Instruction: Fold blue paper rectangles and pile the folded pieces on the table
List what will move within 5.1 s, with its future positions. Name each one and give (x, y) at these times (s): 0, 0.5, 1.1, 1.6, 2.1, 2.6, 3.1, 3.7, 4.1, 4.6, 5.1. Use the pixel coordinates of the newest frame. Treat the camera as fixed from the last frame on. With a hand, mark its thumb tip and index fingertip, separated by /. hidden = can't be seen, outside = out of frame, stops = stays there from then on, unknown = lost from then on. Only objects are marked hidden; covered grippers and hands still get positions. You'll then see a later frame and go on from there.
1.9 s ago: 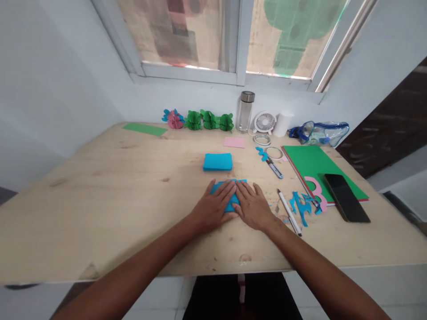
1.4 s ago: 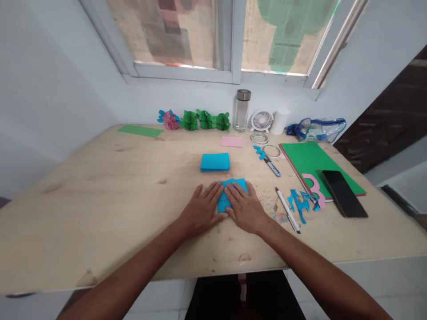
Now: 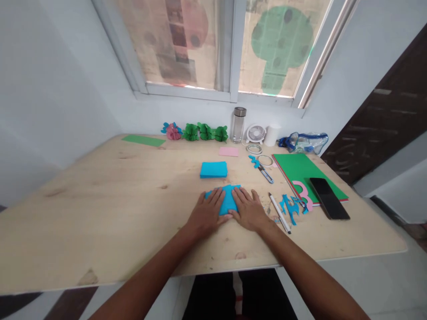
blue paper rectangle: hidden hidden (214, 168) (215, 168) (215, 168) (215, 168) (230, 237) stops
left hand: (231, 216)/(227, 195) (230, 219)/(227, 197) (215, 209)/(214, 193) (217, 180)/(217, 172) unknown
right hand: (229, 209)/(232, 193) (226, 203)/(230, 187) (228, 211)/(228, 195) (230, 205)/(229, 190) (231, 204)/(230, 191) (234, 200)/(233, 187) (243, 248)/(239, 246) (244, 235)/(243, 234) stops

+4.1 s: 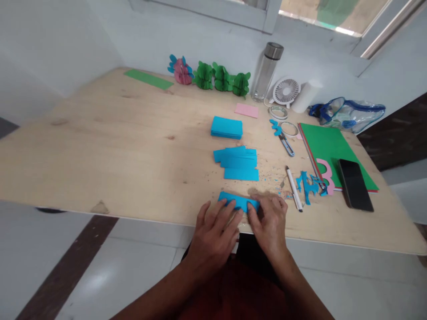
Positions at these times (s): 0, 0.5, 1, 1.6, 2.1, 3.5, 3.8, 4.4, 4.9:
left hand: (235, 230)/(243, 215) (240, 234)/(242, 212) (240, 233)/(242, 209) (239, 236)/(242, 212) (236, 235)/(239, 212) (233, 231)/(236, 211) (233, 232)/(232, 208) stops
right hand: (251, 205)/(250, 199) (251, 204)/(250, 199) (251, 204)/(249, 201) (249, 205)/(247, 201) (238, 199)/(240, 201) (238, 197)/(240, 201) (238, 196)/(241, 200) (247, 198)/(247, 197) (235, 234)/(234, 214)

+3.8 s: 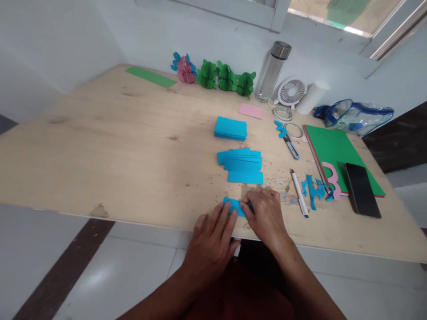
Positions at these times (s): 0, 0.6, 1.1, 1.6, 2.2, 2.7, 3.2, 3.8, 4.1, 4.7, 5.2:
blue paper rectangle: (238, 207) (242, 209) (243, 210) (243, 210) (243, 210) (243, 210) (242, 211) (241, 214) (244, 181) (242, 168) (243, 166)
left hand: (237, 238)/(237, 213) (237, 238)/(237, 214) (232, 236)/(237, 215) (231, 235)/(236, 215) (220, 232)/(231, 213) (228, 243)/(239, 217) (215, 237)/(224, 213) (225, 215)/(232, 208) (230, 189)/(237, 179) (234, 175)/(239, 174) (232, 141)/(232, 142)
right hand: (243, 200)/(245, 205) (252, 203)/(252, 202) (240, 240)/(239, 220) (259, 244)/(259, 225) (244, 240)/(243, 219) (243, 239)/(243, 219) (265, 243)/(262, 225) (254, 217)/(257, 217) (255, 188)/(256, 186) (251, 184)/(249, 176) (254, 185)/(250, 177)

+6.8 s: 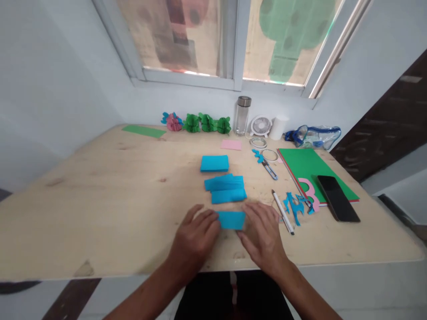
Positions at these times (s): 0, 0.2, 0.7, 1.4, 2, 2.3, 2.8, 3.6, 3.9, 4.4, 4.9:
blue paper rectangle: (231, 220) (231, 236) (234, 240) (236, 239) (235, 239) (235, 238) (235, 238) (236, 240) stops
left hand: (216, 223)/(220, 227) (226, 249)/(230, 252) (216, 245)/(222, 247) (235, 274)/(238, 249) (235, 273)/(238, 247) (235, 273)/(237, 246) (235, 272)/(237, 245) (234, 268)/(237, 244) (233, 269)/(237, 246) stops
right hand: (244, 229)/(242, 209) (242, 252)/(237, 250) (248, 251)/(247, 250) (250, 241)/(251, 246) (250, 238)/(252, 247) (250, 236)/(252, 246) (249, 235)/(251, 245) (250, 235)/(255, 245) (246, 249)/(244, 232) (241, 269)/(237, 246) (258, 273)/(252, 250)

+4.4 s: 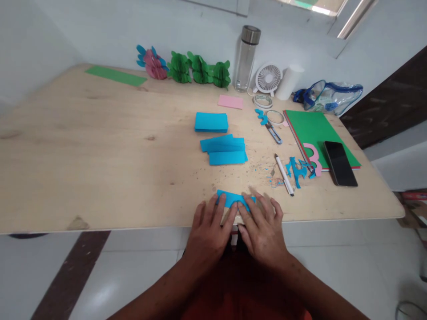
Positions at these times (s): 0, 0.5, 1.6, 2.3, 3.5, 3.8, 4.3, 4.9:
blue paper rectangle: (236, 201) (239, 205) (246, 207) (235, 195) (224, 144) stops
left hand: (232, 225)/(236, 206) (229, 225)/(237, 206) (223, 223)/(230, 210) (219, 201)/(232, 190) (222, 155)/(226, 148) (218, 134)/(218, 125) unknown
right hand: (240, 225)/(236, 206) (256, 229)/(252, 210) (247, 216)/(242, 199) (248, 201)/(236, 190) (231, 160)/(229, 153) stops

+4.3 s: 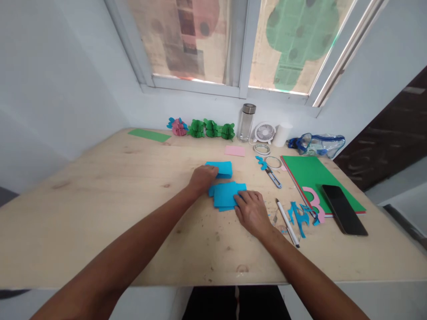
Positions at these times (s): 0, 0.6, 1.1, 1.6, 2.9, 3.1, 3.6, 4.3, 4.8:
blue paper rectangle: (220, 168) (219, 167) (231, 198) (233, 201) (227, 197) (226, 198) (226, 203) (233, 232) (234, 248)
right hand: (236, 206)/(233, 199) (236, 206)/(233, 199) (238, 206)/(237, 205) (245, 208)/(240, 205) (233, 201)/(235, 205) (233, 201)/(236, 205) (235, 201)/(236, 206) (245, 238)/(250, 243) (249, 265)/(239, 259)

